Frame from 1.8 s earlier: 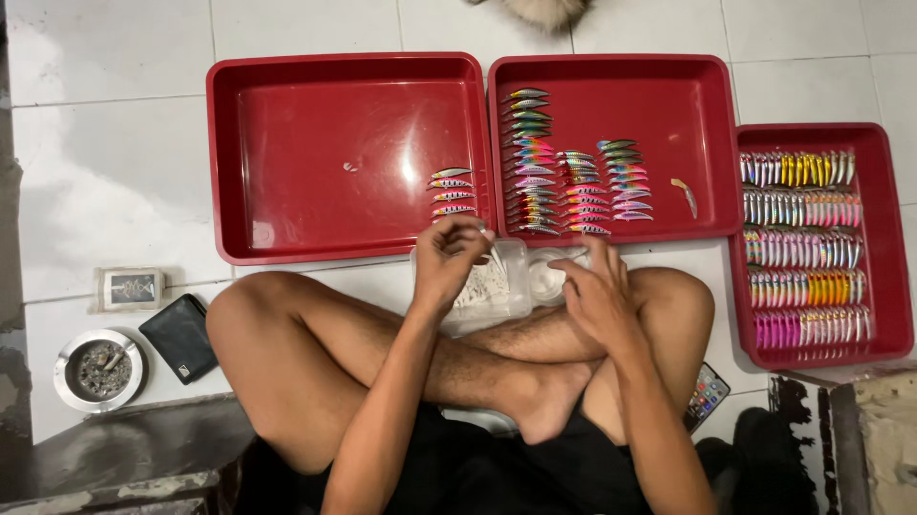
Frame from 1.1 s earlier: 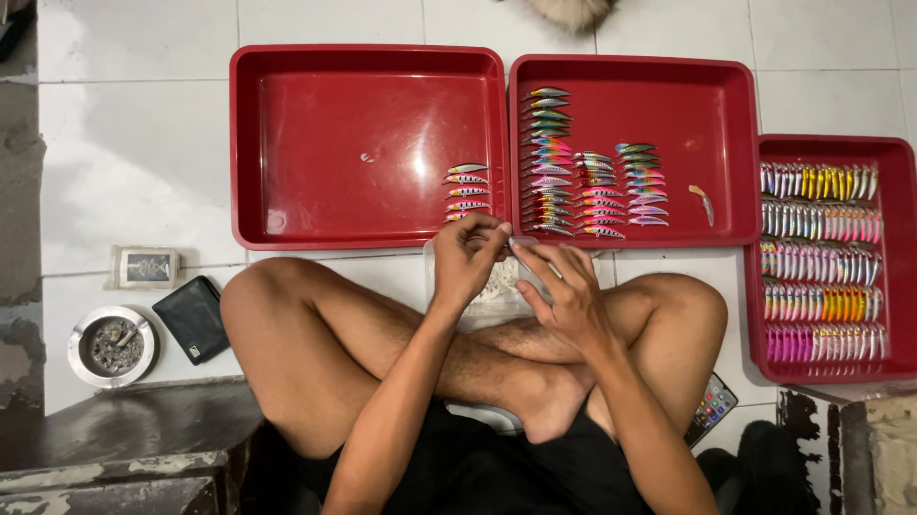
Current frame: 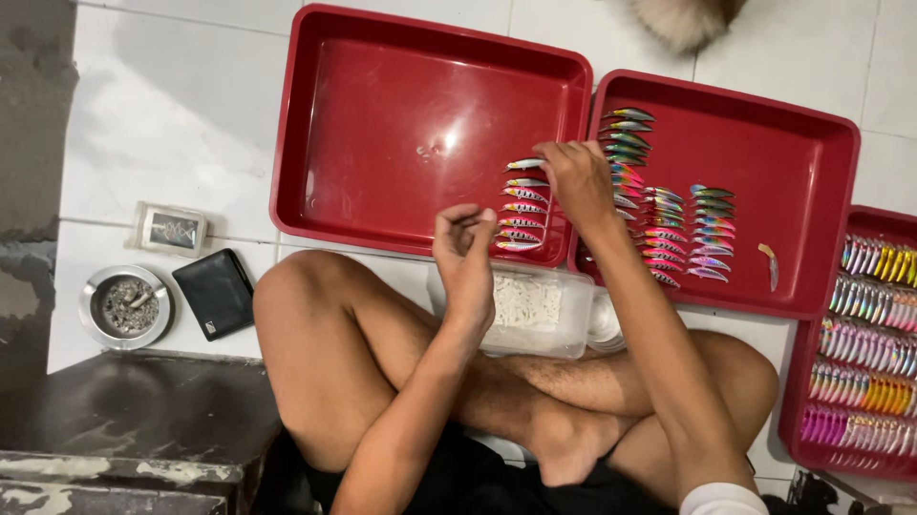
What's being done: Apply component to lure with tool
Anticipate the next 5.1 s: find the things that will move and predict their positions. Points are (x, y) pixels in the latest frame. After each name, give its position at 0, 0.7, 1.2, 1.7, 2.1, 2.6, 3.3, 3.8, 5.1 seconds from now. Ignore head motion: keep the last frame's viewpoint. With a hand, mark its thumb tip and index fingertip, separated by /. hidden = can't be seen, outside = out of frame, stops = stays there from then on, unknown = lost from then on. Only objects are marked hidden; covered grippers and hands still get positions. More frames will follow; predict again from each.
silver lure with dark back: (663, 193) (666, 191) (680, 197) (577, 286) (571, 283) (576, 296) (567, 275) (533, 163) (530, 161)
left hand: (490, 215)/(473, 210) (498, 216)/(489, 215) (532, 231)/(530, 226) (575, 271)/(573, 267) (569, 259)/(572, 263) (573, 263)/(574, 269) (558, 249)/(560, 255) (490, 216)/(476, 208) (518, 227)/(517, 229)
right hand: (543, 167)/(535, 151) (676, 198)/(675, 173) (700, 212)/(704, 182) (621, 319)/(619, 291) (619, 342)/(606, 321) (572, 334)/(582, 288) (579, 321)/(585, 321) (549, 173)/(548, 155) (684, 218)/(682, 189)

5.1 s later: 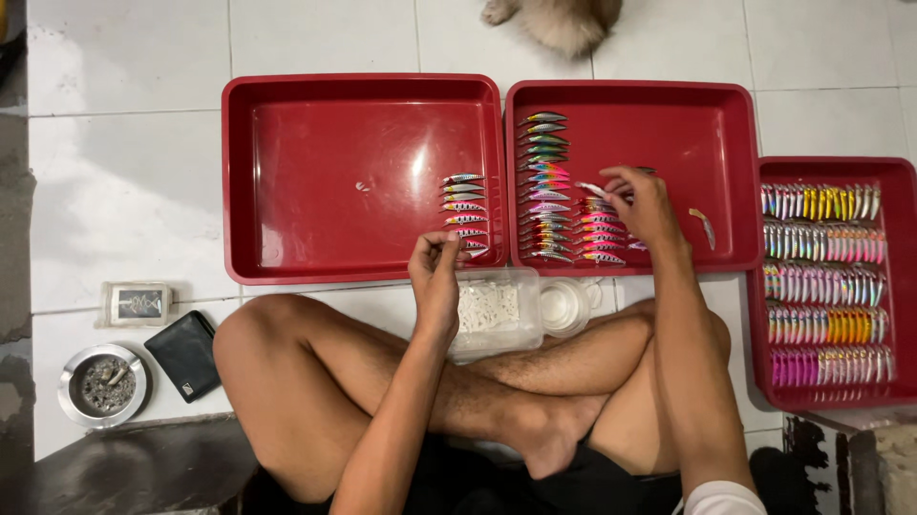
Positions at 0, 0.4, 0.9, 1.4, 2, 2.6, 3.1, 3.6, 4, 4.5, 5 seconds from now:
silver lure with pink and blue tint: (593, 190) (537, 268) (535, 286) (528, 289) (523, 300) (515, 298) (475, 231) (456, 166) stops
red-headed silver lure: (599, 203) (599, 203) (599, 203) (599, 203) (599, 203) (599, 203) (599, 203) (599, 203) (599, 203) (598, 202) (535, 280)
left hand: (452, 235)/(452, 238) (518, 259)/(520, 261) (519, 265)/(521, 270) (513, 259)/(516, 270) (507, 264)/(511, 277) (503, 262)/(504, 276) (450, 232)/(465, 236) (495, 245)/(497, 248) (494, 250)/(497, 250) (493, 247)/(493, 262) (527, 270)/(525, 271)
right hand: (609, 201)/(599, 175) (555, 281)/(556, 260) (575, 292)/(559, 284) (565, 310)/(551, 299) (539, 320)/(519, 292) (527, 321)/(515, 293) (496, 235)/(494, 219) (473, 167)/(461, 151) (486, 166)/(474, 147) (596, 206)/(585, 187) (540, 291)/(542, 260)

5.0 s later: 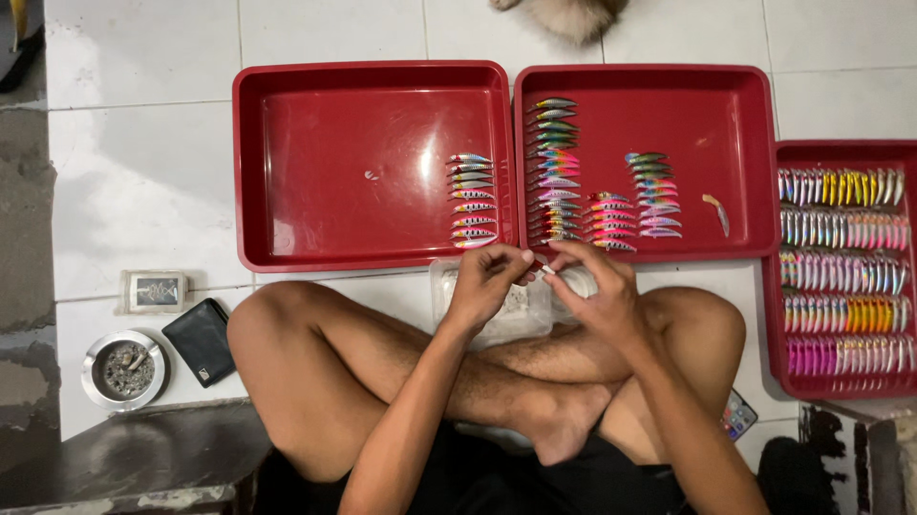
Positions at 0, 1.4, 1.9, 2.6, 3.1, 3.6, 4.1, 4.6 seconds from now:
red-headed silver lure: (543, 266) (519, 268) (483, 237) (458, 139) (462, 149) (466, 153) stops
red-headed silver lure: (609, 197) (609, 197) (609, 197) (602, 192) (605, 189) (616, 189) (528, 287) (516, 280)
left hand: (534, 256)/(533, 257) (507, 241)/(510, 257) (466, 222)/(471, 232) (437, 120)/(433, 126) (449, 144)/(448, 140) (445, 140)/(446, 141) (513, 262)/(515, 264) (494, 258)/(480, 246)
right hand: (548, 276)/(550, 245) (534, 308)/(526, 278) (612, 221)/(602, 199) (606, 194)/(593, 177) (613, 196)/(601, 173) (610, 197)/(606, 166) (541, 298)/(548, 264) (574, 307)/(565, 296)

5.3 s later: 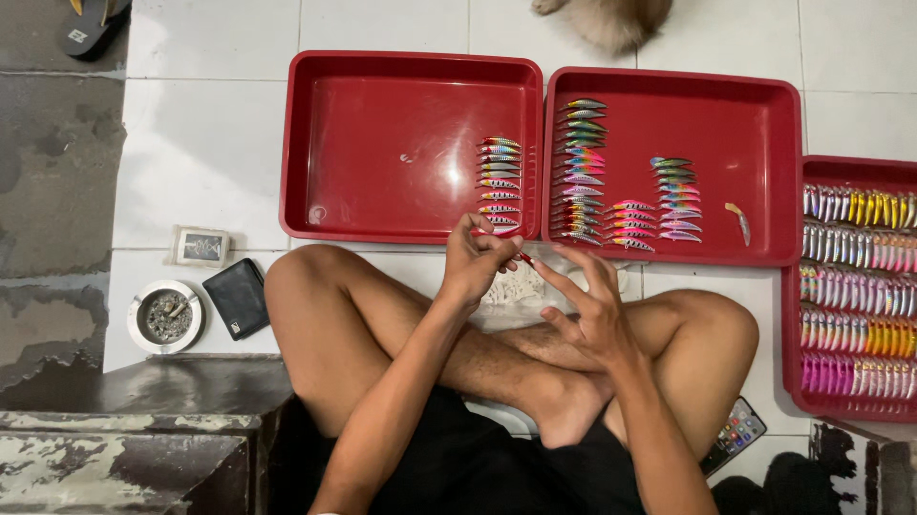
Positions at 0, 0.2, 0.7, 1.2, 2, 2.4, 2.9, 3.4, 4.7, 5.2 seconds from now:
red-headed silver lure: (533, 263) (539, 267) (489, 127) (500, 140) stops
green-backed lure: (671, 162) (671, 162) (671, 162) (671, 162) (671, 162) (676, 158) (609, 210) (527, 255) (542, 269) (533, 256)
left hand: (520, 239)/(494, 228) (519, 238)/(493, 228) (465, 116)/(449, 112) (479, 125)/(472, 126) (476, 128)/(472, 128) (475, 135)/(475, 132) (547, 190)/(546, 200) (502, 234)/(506, 239) (532, 240)/(529, 240) (524, 235)/(523, 234)
right hand: (538, 316)/(536, 266) (554, 289)/(558, 262) (649, 191)/(655, 175) (709, 178)/(713, 166) (675, 171)/(671, 153) (685, 164)/(680, 148) (619, 220)/(632, 200) (605, 280)/(597, 265) (584, 292)/(566, 274) (540, 315)/(537, 262)

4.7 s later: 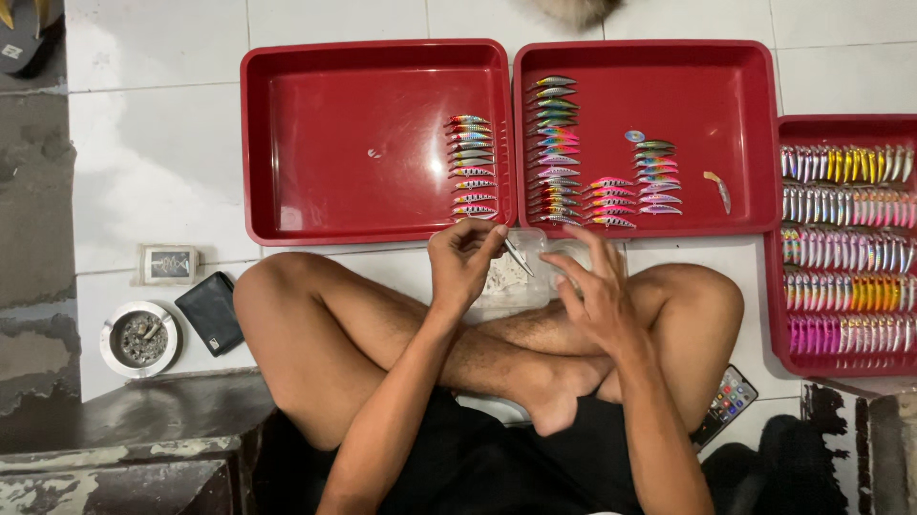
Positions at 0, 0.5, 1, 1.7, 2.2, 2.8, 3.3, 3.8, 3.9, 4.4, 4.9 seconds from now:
green-backed lure: (517, 257) (505, 245) (505, 243) (465, 97) (467, 106) stops
dark green lure: (655, 145) (655, 145) (655, 145) (655, 145) (655, 145) (651, 143) (618, 144) (534, 264) (535, 259) (519, 254) (517, 251)
left hand: (504, 228)/(501, 228) (496, 223)/(495, 223) (490, 220)/(489, 218) (453, 102)/(448, 98) (444, 114)/(447, 111) (437, 117)/(445, 113) (470, 118)/(474, 102) (527, 248)/(525, 242) (527, 242)/(522, 238) (501, 229)/(500, 235) (503, 227)/(502, 234)
right hand: (562, 277)/(542, 260) (517, 306)/(510, 251) (531, 295)/(516, 255) (568, 242)/(564, 221) (689, 130)/(683, 125) (665, 150)/(661, 130) (631, 160)/(640, 134) (538, 286)/(544, 254) (551, 282)/(556, 245) (577, 291)/(563, 277) (524, 294)/(516, 247)

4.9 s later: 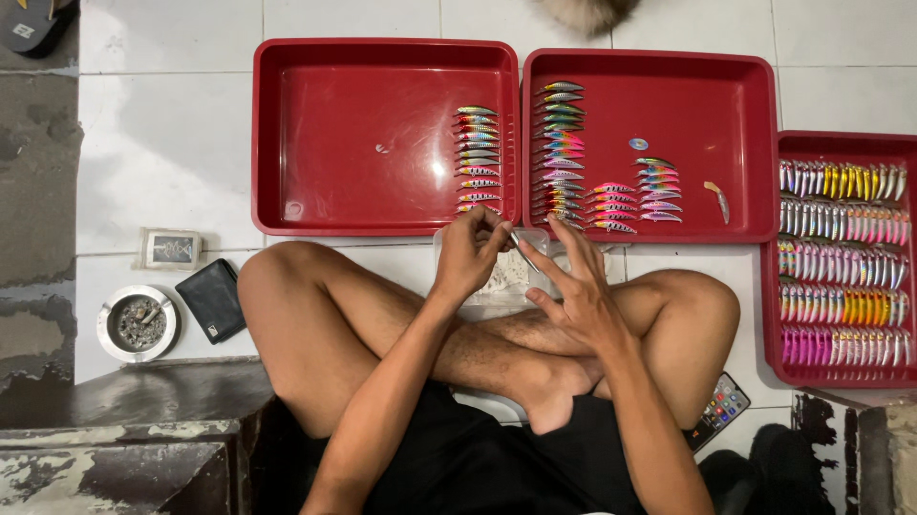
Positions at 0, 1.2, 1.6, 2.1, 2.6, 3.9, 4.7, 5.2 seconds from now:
dark green lure: (520, 248) (470, 79) (471, 97) (472, 102) stops
olive and silver lure: (656, 162) (656, 162) (656, 162) (656, 162) (659, 158) (532, 253) (517, 259) (509, 252)
left hand: (507, 223)/(506, 231) (457, 84)/(454, 81) (454, 99)/(448, 100) (454, 107)/(451, 104) (449, 117)/(451, 110) (528, 233)/(520, 217) (520, 224)/(508, 221) (511, 218)/(502, 218)
right hand: (525, 290)/(520, 244) (587, 245)/(582, 227) (615, 227)/(606, 217) (689, 152)/(689, 141) (658, 165)/(647, 151) (564, 256)/(557, 240) (536, 296)/(532, 252) (530, 334)/(515, 271)

